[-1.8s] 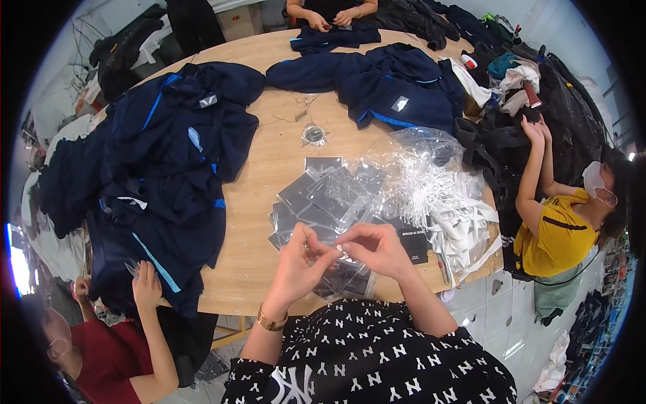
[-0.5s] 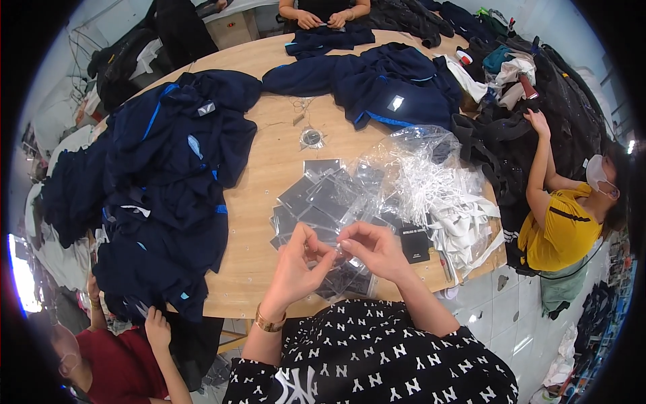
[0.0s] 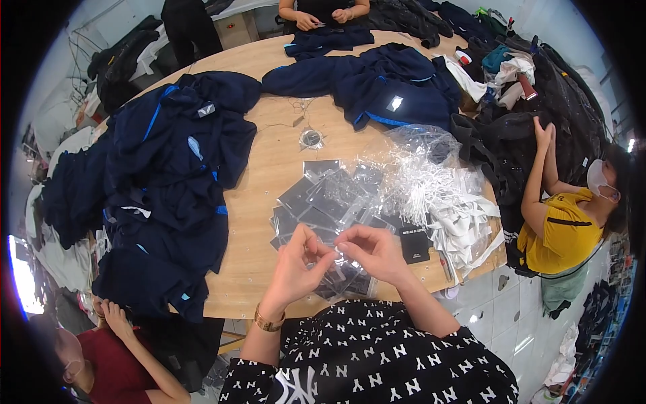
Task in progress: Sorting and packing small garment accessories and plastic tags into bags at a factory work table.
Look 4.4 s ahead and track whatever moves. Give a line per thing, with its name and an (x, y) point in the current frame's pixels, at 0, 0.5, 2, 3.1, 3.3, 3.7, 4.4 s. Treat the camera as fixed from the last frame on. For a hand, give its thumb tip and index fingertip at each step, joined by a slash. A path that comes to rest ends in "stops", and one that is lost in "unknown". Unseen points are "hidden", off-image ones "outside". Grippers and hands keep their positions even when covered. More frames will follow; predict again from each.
gray tag in clear plastic sleeve: (331, 272) (329, 270) (314, 261) (247, 254) stops
white string tag fastener: (336, 248) (336, 245) (322, 237) (449, 196) (458, 189) hidden hidden
white string tag fastener: hidden hidden hidden hidden hidden (484, 194) (401, 210)
left hand: (332, 254)/(313, 250) (330, 247)/(305, 245) (315, 246)/(314, 240) (306, 235)/(302, 228) (334, 242)/(331, 232) (367, 256)/(367, 232) (384, 250)/(390, 234)
right hand: (341, 246)/(337, 243) (341, 239)/(335, 239) (326, 236)/(321, 232) (454, 188)/(450, 189) (467, 183)/(462, 184) (493, 192)/(482, 201) (408, 214)/(406, 202)

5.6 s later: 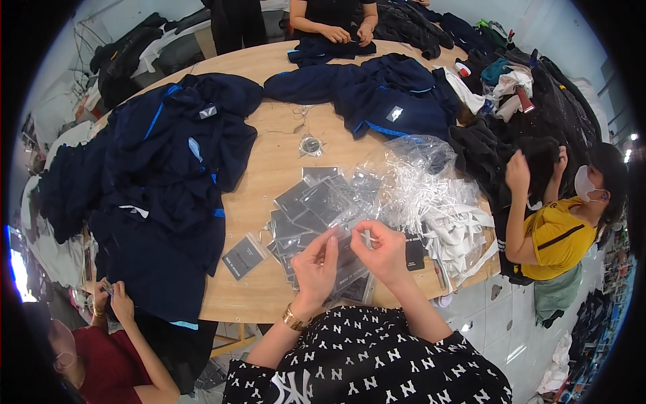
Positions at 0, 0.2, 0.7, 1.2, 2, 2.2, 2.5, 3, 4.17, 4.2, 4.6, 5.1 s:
gray tag in clear plastic sleeve: (343, 257) (344, 256) (346, 261) (339, 265) (325, 261) (330, 260) (337, 259) (343, 260) (343, 263) stops
white string tag fastener: (367, 236) (368, 236) (362, 228) (343, 234) (352, 231) (350, 234) (352, 233) (354, 228) (346, 234) (346, 234) (351, 240) (342, 237)
left hand: (333, 240)/(333, 228) (334, 240)/(334, 227) (328, 242)/(336, 230) (332, 242)/(335, 235) (312, 230)/(314, 224) (322, 236)/(323, 228) (330, 240)/(330, 230) (334, 240)/(333, 229) (339, 240)/(338, 237) (339, 240)/(338, 237) (345, 245)/(342, 240) (338, 242)/(333, 238)
right hand: (355, 236)/(359, 230) (356, 233)/(360, 229) (355, 231)/(352, 222) (347, 236)/(344, 230) (363, 228)/(342, 219) (360, 232)/(347, 227) (360, 231)/(352, 229) (362, 230)/(356, 224) (356, 235)/(351, 229) (355, 235)/(351, 229) (357, 239)/(354, 236) (348, 237)/(345, 234)

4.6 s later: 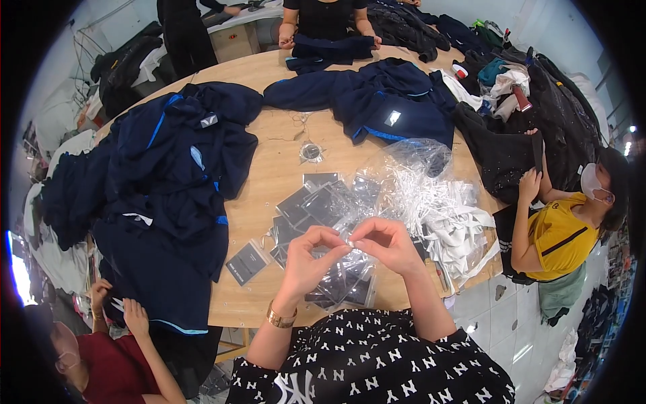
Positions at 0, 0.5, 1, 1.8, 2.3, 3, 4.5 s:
gray tag in clear plastic sleeve: (345, 271) (341, 270) (264, 255) (247, 256) stops
gray tag in clear plastic sleeve: hidden hidden hidden (339, 239) (323, 238) (340, 253) (347, 252)
white string tag fastener: (350, 244) (341, 242) (268, 244) hidden hidden hidden hidden
white string tag fastener: hidden hidden hidden (424, 211) (433, 195) (355, 204) (355, 208)
left hand: (344, 250)/(342, 244) (338, 247)/(333, 243) (266, 250)/(262, 246) (332, 233)/(330, 227) (304, 223)/(300, 217) (330, 236)/(327, 225) (333, 232)/(336, 220)
right hand: (356, 243)/(353, 241) (347, 241)/(345, 239) (373, 242)/(373, 236) (417, 204)/(422, 207) (437, 185)/(436, 181) (347, 225)/(355, 195) (349, 223)/(355, 204)

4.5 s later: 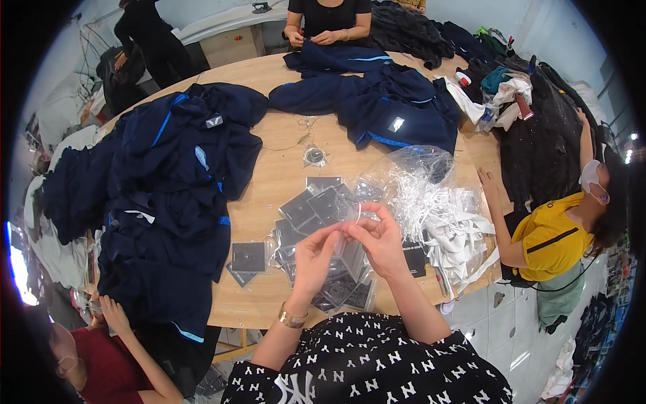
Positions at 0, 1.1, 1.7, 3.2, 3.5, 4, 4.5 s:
white string tag fastener: (358, 212) (363, 215) (354, 227) stops
left hand: (336, 235)/(339, 223) (320, 234)/(321, 231) (342, 237)/(335, 220) (351, 236)/(345, 232) (352, 236)/(347, 232) (355, 236)/(350, 232) (348, 235)/(347, 233)
right hand: (352, 226)/(358, 208) (371, 215)/(362, 210) (358, 225)/(358, 224) (365, 221)/(361, 224) stops

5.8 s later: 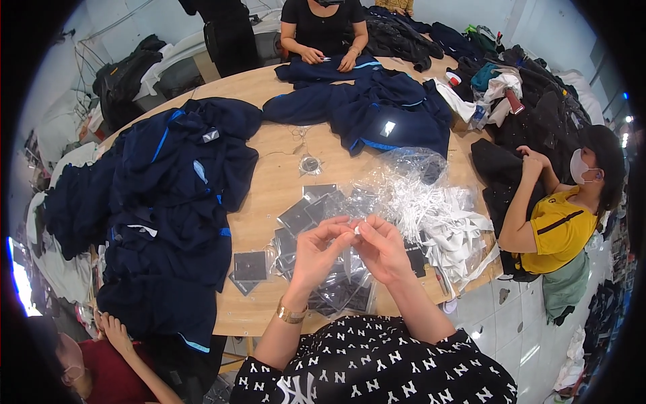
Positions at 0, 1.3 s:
gray tag in clear plastic sleeve: (349, 265) (319, 248)
white string tag fastener: (356, 230) (300, 230)
left hand: (351, 239)/(354, 237) (293, 242)/(289, 236)
right hand: (365, 225)/(365, 229) (345, 229)/(338, 228)

